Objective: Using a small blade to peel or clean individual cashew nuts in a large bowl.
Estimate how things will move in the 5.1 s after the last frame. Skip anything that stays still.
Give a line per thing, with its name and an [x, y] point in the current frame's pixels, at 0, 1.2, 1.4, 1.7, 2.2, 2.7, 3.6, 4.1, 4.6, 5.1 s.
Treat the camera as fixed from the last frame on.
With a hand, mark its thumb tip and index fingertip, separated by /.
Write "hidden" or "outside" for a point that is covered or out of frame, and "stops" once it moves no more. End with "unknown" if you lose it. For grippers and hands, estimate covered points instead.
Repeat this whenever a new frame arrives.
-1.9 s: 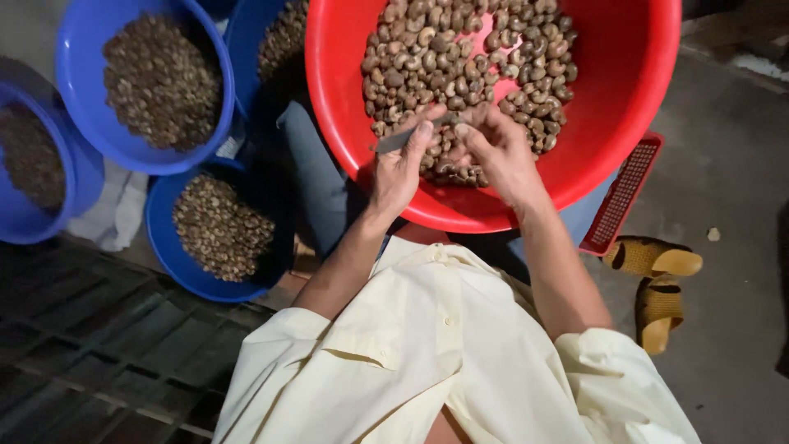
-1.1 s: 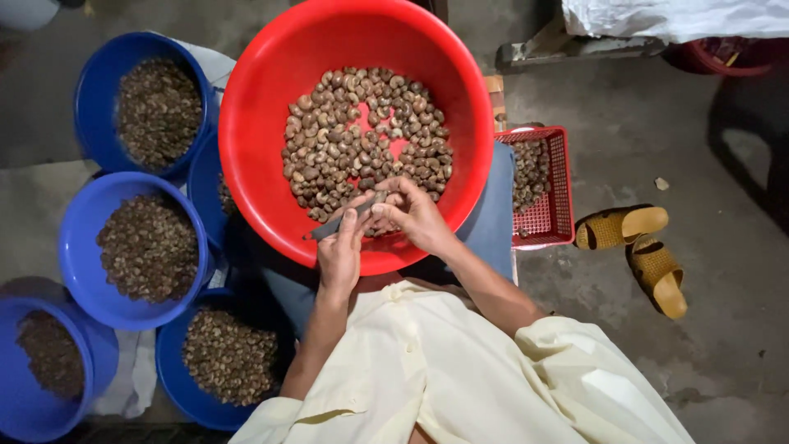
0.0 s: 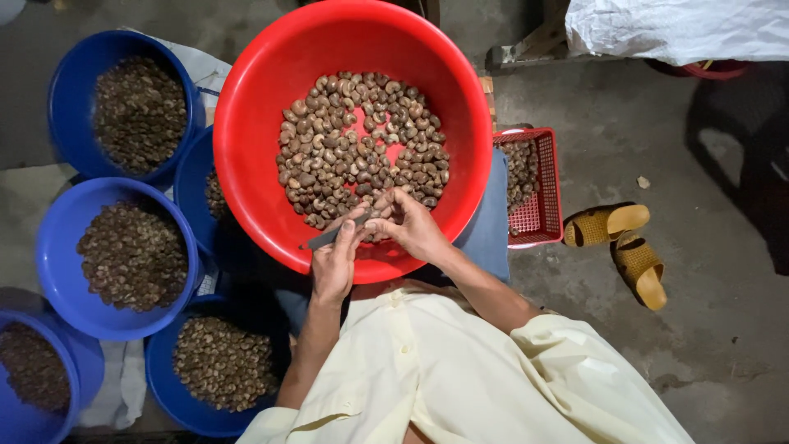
small grey metal blade: [334, 233] [335, 232] [336, 232] [333, 231] [334, 231] [335, 236] [315, 234] [318, 234] [326, 232] [324, 236]
handful of brown cashew nuts: [376, 220] [378, 209] [377, 211] [375, 213] [375, 214] [377, 220] [522, 188] hidden hidden hidden
left hand: [349, 221]/[359, 209] [351, 220]/[360, 206] [352, 220]/[360, 207] [348, 221]/[356, 207] [349, 219]/[356, 208] [351, 221]/[359, 212] [329, 221]/[338, 208] stops
right hand: [370, 226]/[374, 206] [377, 210]/[372, 203] [374, 213]/[369, 197] [374, 216]/[366, 200] [373, 219]/[367, 201] [377, 220]/[370, 204] [514, 175]/[523, 174] [474, 174]/[473, 163] [385, 203]/[372, 183] [356, 218]/[356, 210]

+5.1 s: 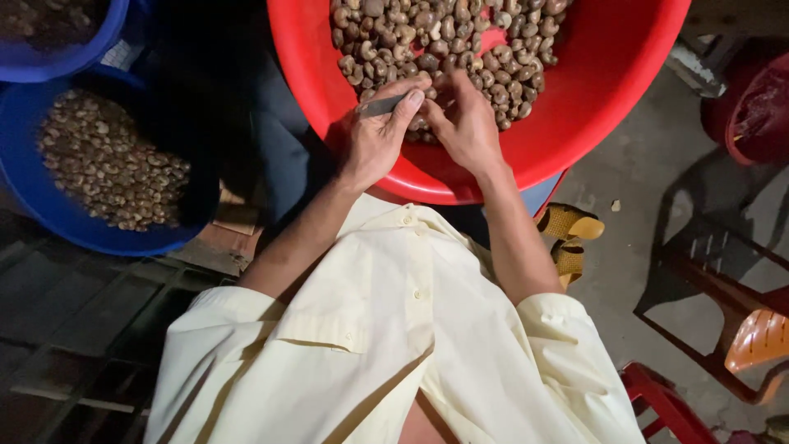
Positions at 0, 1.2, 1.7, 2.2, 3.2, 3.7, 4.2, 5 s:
small grey metal blade: [390, 105] [401, 118] [409, 119] [410, 118] [415, 122] [404, 118] [412, 124] [413, 127]
brown cashew nut: hidden [452, 108] [461, 106] [460, 110] stops
left hand: [417, 96]/[428, 82] [437, 115]/[451, 98] [442, 116]/[459, 102] [444, 115]/[460, 97] [449, 121]/[465, 108] [444, 114]/[460, 99] [449, 119]/[466, 104] [448, 122]/[465, 105]
right hand: [428, 102]/[435, 92] [453, 124]/[456, 98] [458, 124]/[459, 99] [454, 124]/[466, 101] [459, 121]/[472, 104] [454, 126]/[467, 112] [467, 117]/[466, 91] [467, 123]/[466, 89]

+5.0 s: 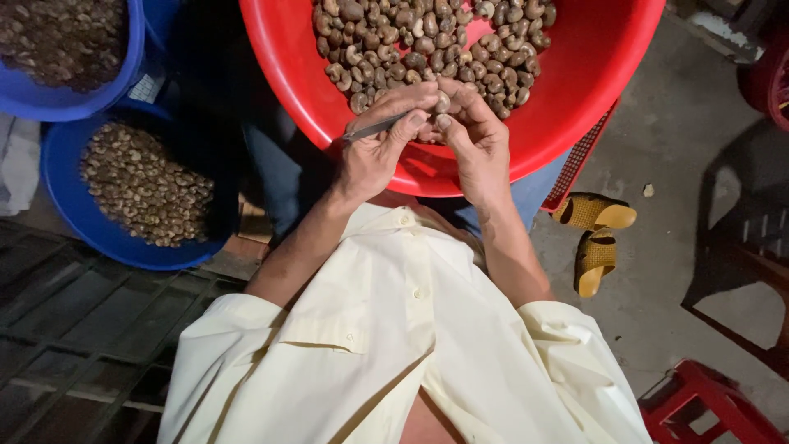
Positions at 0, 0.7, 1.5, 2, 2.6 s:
left hand: [418, 116]/[433, 98] [412, 112]/[426, 96] [411, 109]/[425, 95] [404, 106]/[417, 89] [418, 106]/[432, 87]
right hand: [443, 116]/[439, 82] [631, 115]/[637, 99] [488, 77]/[482, 55] [455, 75]/[465, 63] [441, 109]/[441, 83]

